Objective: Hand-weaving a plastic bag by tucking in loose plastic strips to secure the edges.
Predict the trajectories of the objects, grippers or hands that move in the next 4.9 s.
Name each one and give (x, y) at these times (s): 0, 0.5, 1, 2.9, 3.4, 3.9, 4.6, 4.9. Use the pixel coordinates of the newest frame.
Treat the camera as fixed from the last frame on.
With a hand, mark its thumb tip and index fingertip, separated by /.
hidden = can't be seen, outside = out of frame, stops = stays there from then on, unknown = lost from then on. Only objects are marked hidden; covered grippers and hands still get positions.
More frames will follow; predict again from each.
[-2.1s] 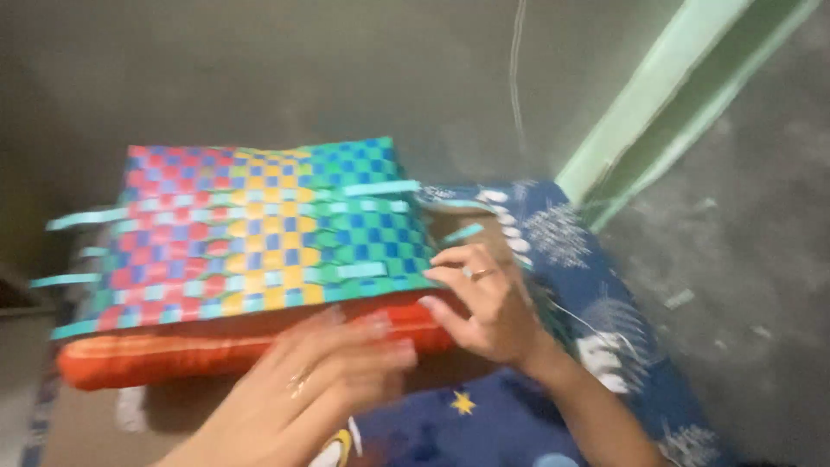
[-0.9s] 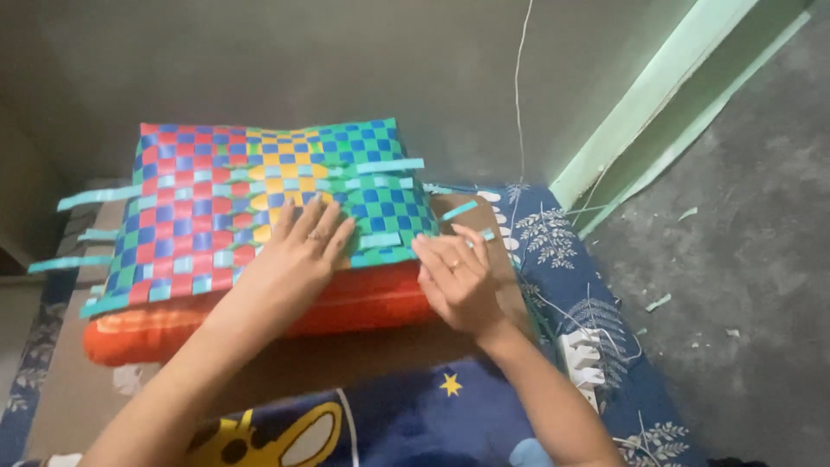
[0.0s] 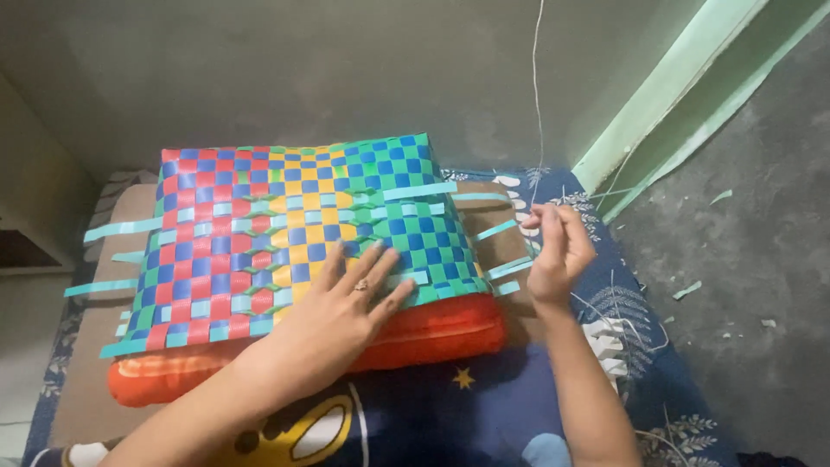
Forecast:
light blue plastic strip: (412, 278) (412, 278) (412, 278) outside outside outside hidden hidden
left hand: (370, 322)/(409, 277) (364, 319)/(409, 280) (354, 298)/(379, 242) (373, 300)/(383, 252) (365, 286)/(381, 242) (362, 294)/(374, 249) (362, 300)/(375, 251) (434, 409)/(456, 380)
right hand: (545, 219)/(527, 212) (494, 235)/(495, 235) (490, 248)/(484, 251) outside outside outside outside (704, 443)/(731, 425)

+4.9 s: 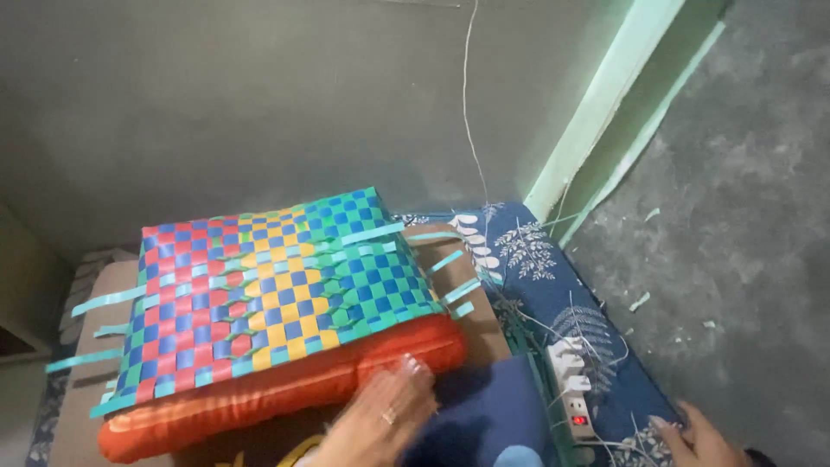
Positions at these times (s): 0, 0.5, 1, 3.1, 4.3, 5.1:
light blue plastic strip: hidden hidden hidden hidden (543, 317) (464, 300)
left hand: (406, 429)/(423, 399) (377, 417)/(404, 391) (335, 381)/(344, 324) outside (389, 383)/(404, 370) (404, 333)/(407, 302)
right hand: (659, 430)/(681, 410) (554, 307)/(550, 260) (417, 271)/(407, 222) outside (545, 306)/(549, 301) (390, 261)/(387, 255)

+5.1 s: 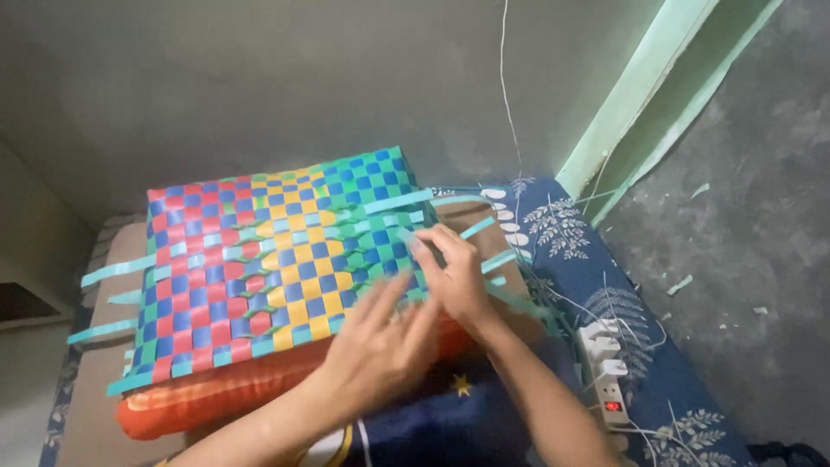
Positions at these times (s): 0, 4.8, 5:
light blue plastic strip: (499, 292) (449, 229) (452, 244)
right hand: (416, 245)/(412, 238) (448, 231)/(452, 227) (456, 244)/(458, 238)

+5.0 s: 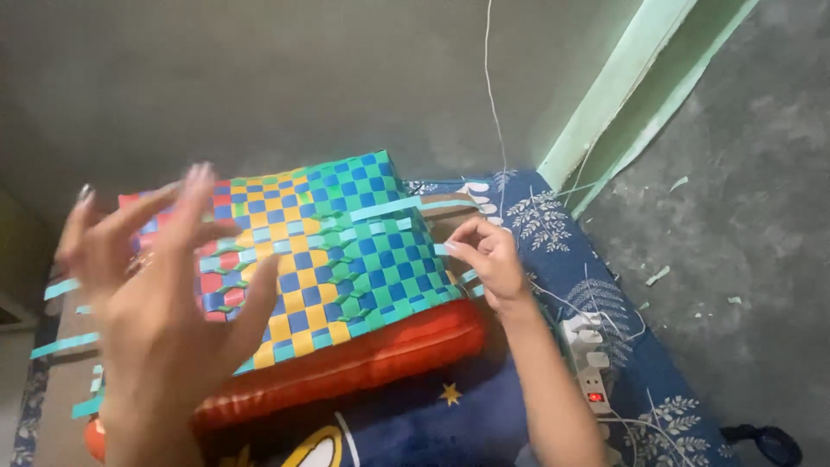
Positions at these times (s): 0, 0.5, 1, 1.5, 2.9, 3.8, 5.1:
multicolored woven plastic bag: (275, 272) (275, 272) (281, 272) (275, 279) (275, 291) (262, 307) (268, 293)
orange cushion: (305, 376) (305, 376) (305, 376) (305, 376) (450, 358) (451, 356) hidden
light blue plastic strip: (447, 250) (456, 244) (451, 258) (454, 265) (481, 262) (471, 295) (443, 186)
left hand: (259, 268)/(206, 189) (308, 328)/(283, 211) (308, 346)/(296, 231) (344, 373)/(299, 236) (310, 186)/(247, 152) (297, 312)/(226, 183) unknown
right hand: (451, 250)/(453, 244) (460, 247)/(461, 238) (437, 258)/(440, 243) (443, 256)/(443, 249) (458, 266)/(466, 257) (469, 275)/(470, 268) (444, 192)/(418, 188)

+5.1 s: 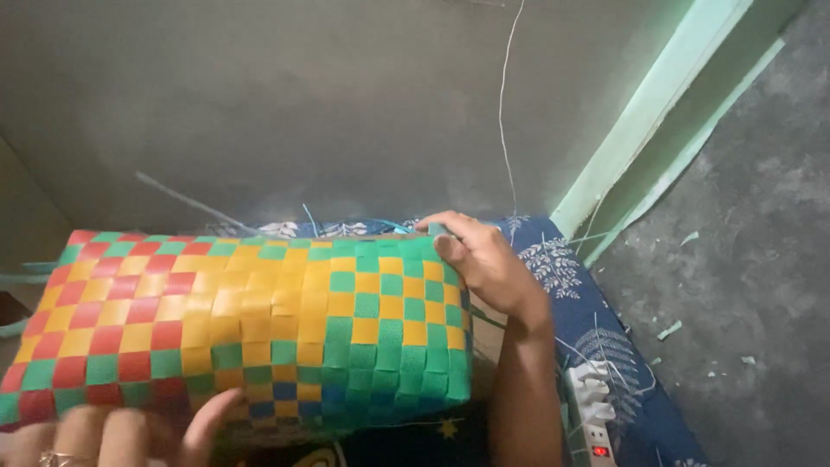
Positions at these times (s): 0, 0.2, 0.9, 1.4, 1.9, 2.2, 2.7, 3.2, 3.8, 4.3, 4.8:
multicolored woven plastic bag: (246, 331) (245, 341) (296, 322) (334, 284) (383, 278) (396, 282) (436, 276) (424, 217) (295, 203) (277, 214) (296, 225)
orange cushion: hidden hidden hidden hidden hidden hidden hidden hidden (205, 357) (204, 396) (228, 389)
light blue plastic strip: (438, 231) (441, 247) (456, 320) (399, 322) hidden hidden hidden hidden hidden hidden hidden
right hand: (437, 239)/(415, 229) (437, 261)/(411, 245) (438, 388)/(408, 291) (439, 424)/(367, 287) (450, 193)/(439, 197) (452, 191)/(443, 196) (454, 186)/(446, 192) (471, 172)/(462, 183) (437, 160)/(455, 152) (390, 207)/(417, 197) (407, 235)/(425, 209)

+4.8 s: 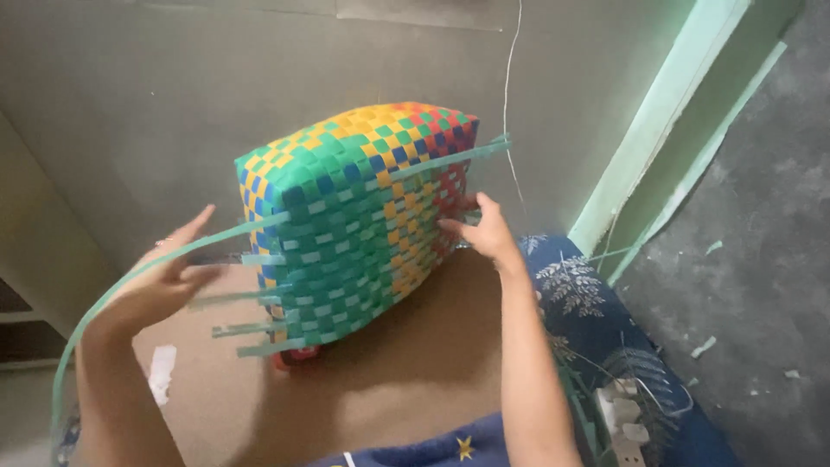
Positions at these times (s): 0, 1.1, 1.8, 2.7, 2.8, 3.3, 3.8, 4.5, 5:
multicolored woven plastic bag: (353, 223) (368, 251) (364, 237) (365, 239) (364, 238) (366, 242) (363, 237) (367, 243) (364, 231)
orange cushion: (298, 355) (246, 358) (244, 350) (242, 349) (237, 344) (243, 346) hidden hidden hidden
left hand: (214, 280)/(211, 213) (105, 221)/(171, 275) (222, 220)/(221, 230) (193, 208)/(194, 199) (193, 204)/(190, 195) (210, 210)/(208, 204) (202, 205)/(202, 213) (269, 304)/(279, 306) (352, 190)/(320, 148)
right hand: (444, 227)/(457, 208) (494, 228)/(504, 222) (500, 182)/(500, 192) (535, 170)/(499, 189) (529, 170)/(501, 183) (532, 164)/(497, 183) (523, 153)/(494, 164) (505, 171)/(490, 159) (497, 181)/(492, 163)

